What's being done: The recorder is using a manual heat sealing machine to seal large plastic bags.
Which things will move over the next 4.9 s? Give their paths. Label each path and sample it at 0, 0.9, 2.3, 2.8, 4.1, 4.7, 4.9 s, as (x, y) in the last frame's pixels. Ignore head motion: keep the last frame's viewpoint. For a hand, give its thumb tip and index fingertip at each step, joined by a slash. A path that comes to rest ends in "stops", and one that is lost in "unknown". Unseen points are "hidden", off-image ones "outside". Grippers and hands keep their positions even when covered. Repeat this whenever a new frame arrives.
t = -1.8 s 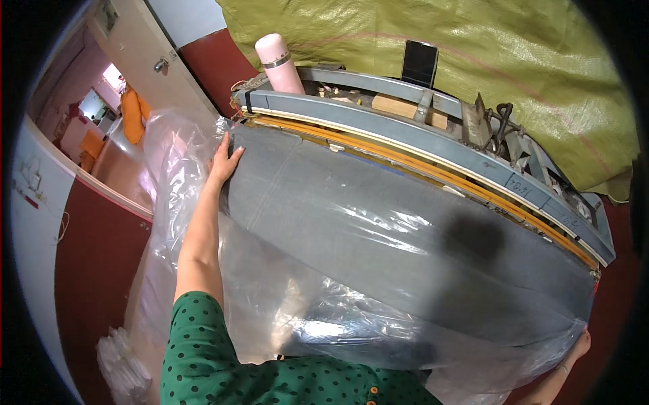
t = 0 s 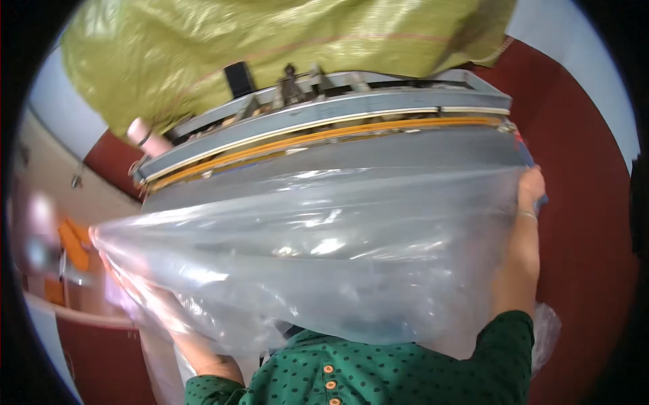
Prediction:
large clear plastic bag film: (330, 253) (301, 253) (302, 252) (310, 243) (280, 224) (272, 265) (306, 278)
left hand: (114, 264)/(125, 243) (153, 235)/(149, 220) (242, 206)/(229, 185) (228, 180)/(225, 180) (176, 192)/(177, 190) (193, 296)/(193, 297) (179, 300)/(180, 296)
right hand: (527, 165)/(531, 170) (532, 168)/(537, 172) (535, 167)/(538, 172) (564, 178)/(560, 178) (414, 101)/(417, 95) (356, 150)/(364, 150) (499, 152)/(504, 156)

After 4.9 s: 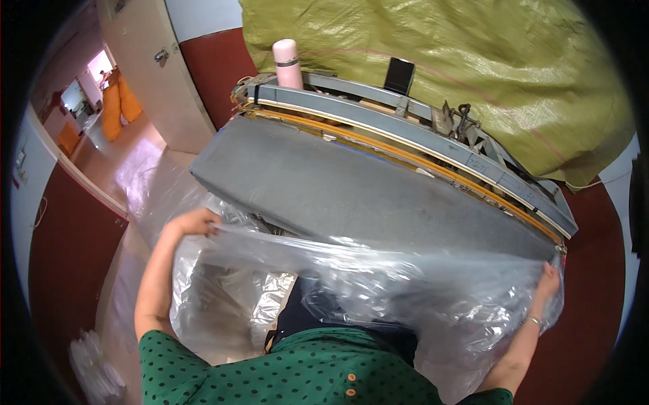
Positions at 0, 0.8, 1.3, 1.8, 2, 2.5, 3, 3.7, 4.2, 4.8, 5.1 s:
large clear plastic bag film: (370, 283) (409, 263) (428, 292) (416, 277) (401, 267) (397, 267) (398, 269) (409, 247) (414, 246) (405, 258) (395, 269)
left hand: (215, 232)/(218, 229) (229, 142)/(223, 136) (457, 332)/(468, 315) (370, 211)/(368, 203) (362, 226)/(360, 198) (395, 229)/(404, 205) (396, 191)/(389, 186) (314, 126)/(313, 132) (298, 121)/(300, 123) (352, 163)/(349, 173) (362, 195)/(362, 200)
right hand: (547, 264)/(547, 269) (557, 288)/(559, 293) (556, 285)/(558, 291) (556, 284)/(558, 289) (557, 284)/(558, 289) (557, 284)/(558, 290) (565, 296)/(562, 298) (534, 221)/(532, 227) (540, 228)/(542, 229) (568, 260)/(572, 259) (431, 198)/(441, 172)

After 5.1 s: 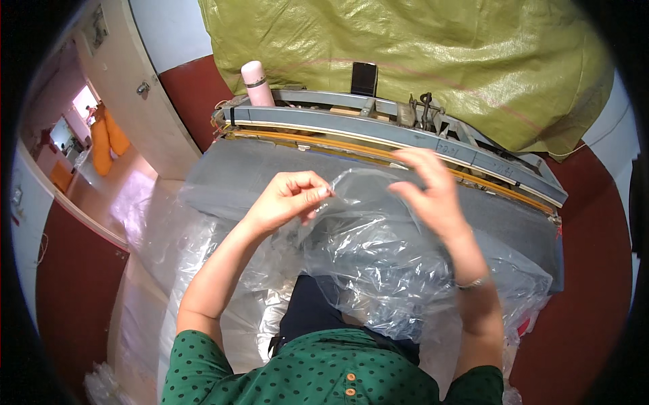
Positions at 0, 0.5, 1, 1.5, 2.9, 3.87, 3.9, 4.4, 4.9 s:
large clear plastic bag film: (370, 258) (345, 258) (353, 259) (320, 234) (441, 281) (367, 249) (349, 253) (358, 257) (370, 253)
left hand: (328, 192)/(330, 197) (327, 192)/(309, 195) (236, 244)/(240, 238) (205, 164)/(192, 147) (492, 330)/(493, 320) (175, 133)/(156, 113) (188, 144)/(168, 120) (305, 192)/(304, 175) (322, 166)/(319, 161)
right hand: (398, 186)/(402, 159) (342, 197)/(335, 190) (498, 195)/(498, 189) (566, 257)/(564, 261) (550, 248)/(549, 255) (552, 249)/(553, 256) (552, 249)/(553, 256) (553, 250)/(554, 256) (584, 273)/(579, 273)

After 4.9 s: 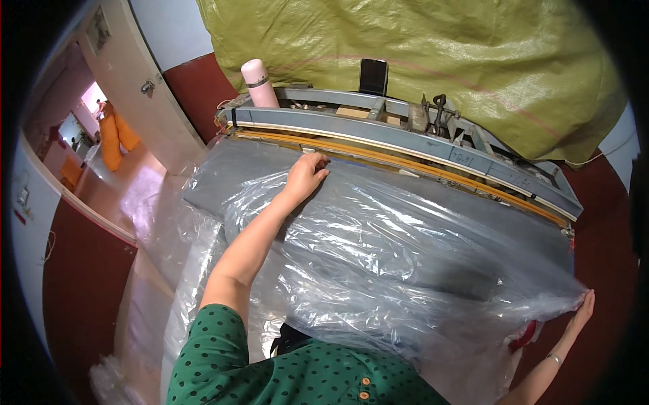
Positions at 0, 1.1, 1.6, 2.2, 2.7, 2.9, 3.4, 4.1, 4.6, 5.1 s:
large clear plastic bag film: (375, 263) (410, 253) (391, 247) (374, 263) (386, 284) (390, 278) (384, 279) (359, 263) (367, 280) (371, 282)
left hand: (327, 170)/(325, 164) (276, 136)/(272, 139) (284, 144)/(282, 142) (246, 228)/(245, 211) (311, 314)/(313, 297) (299, 279)/(307, 276) (274, 287)/(279, 284) (189, 159)/(186, 152) (287, 213)/(286, 188) (294, 210)/(294, 201)
right hand: (592, 291)/(587, 290) (555, 221)/(556, 224) (536, 178)/(537, 176) (531, 235)/(533, 237) (555, 263)/(556, 268) (555, 263)/(556, 268) (554, 263)/(555, 268) (553, 263)/(554, 269) (555, 267)/(556, 272) (555, 268)/(556, 272)

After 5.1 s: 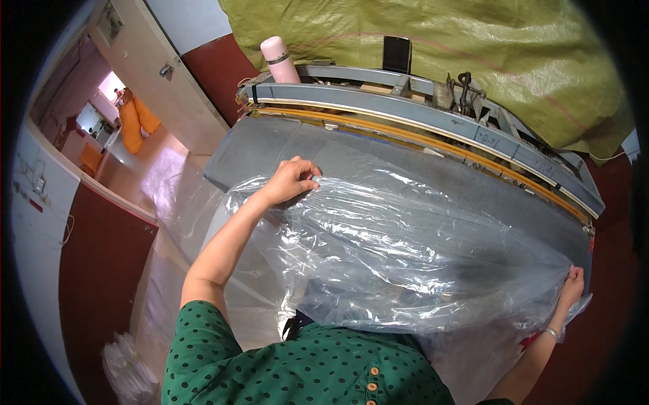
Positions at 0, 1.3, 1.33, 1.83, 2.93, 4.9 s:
large clear plastic bag film: (390, 263) (402, 239) (403, 234) (417, 230) (400, 251) (422, 229)
left hand: (315, 186)/(316, 177) (315, 122)/(318, 124) (307, 119)/(311, 122) (298, 111)/(297, 116) (325, 158)/(338, 158) (260, 102)/(256, 98)
right hand: (574, 266)/(574, 271) (588, 265)/(587, 264) (589, 261)/(588, 259) (564, 203)/(564, 210) (581, 243)/(581, 242) (583, 268)/(582, 276)

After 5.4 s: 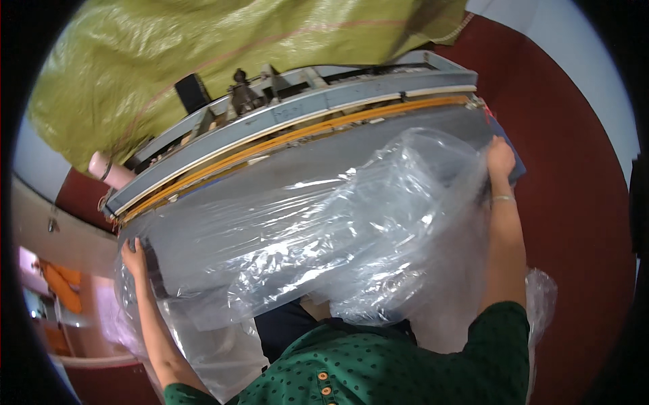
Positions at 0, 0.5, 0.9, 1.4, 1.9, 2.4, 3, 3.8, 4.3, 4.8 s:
large clear plastic bag film: (340, 238) (364, 234) (349, 250) (330, 255) (262, 275) (279, 250) (294, 253) (306, 223) (292, 225) (221, 263)
left hand: (139, 234)/(133, 232) (391, 309)/(398, 296) (305, 319)/(303, 291) (235, 319)/(221, 300) (66, 294)/(59, 290) (175, 264)/(162, 246) (195, 225)/(191, 223) (149, 203)/(152, 209) (145, 209)/(145, 208) (126, 257)/(125, 260)
right hand: (496, 137)/(498, 145) (492, 137)/(496, 144) (493, 135)/(496, 142) (492, 135)/(495, 139) (492, 134)/(494, 138) (497, 136)/(500, 141) (546, 148)/(541, 143) (450, 99)/(451, 104) (464, 100)/(465, 99) (261, 165)/(265, 161)

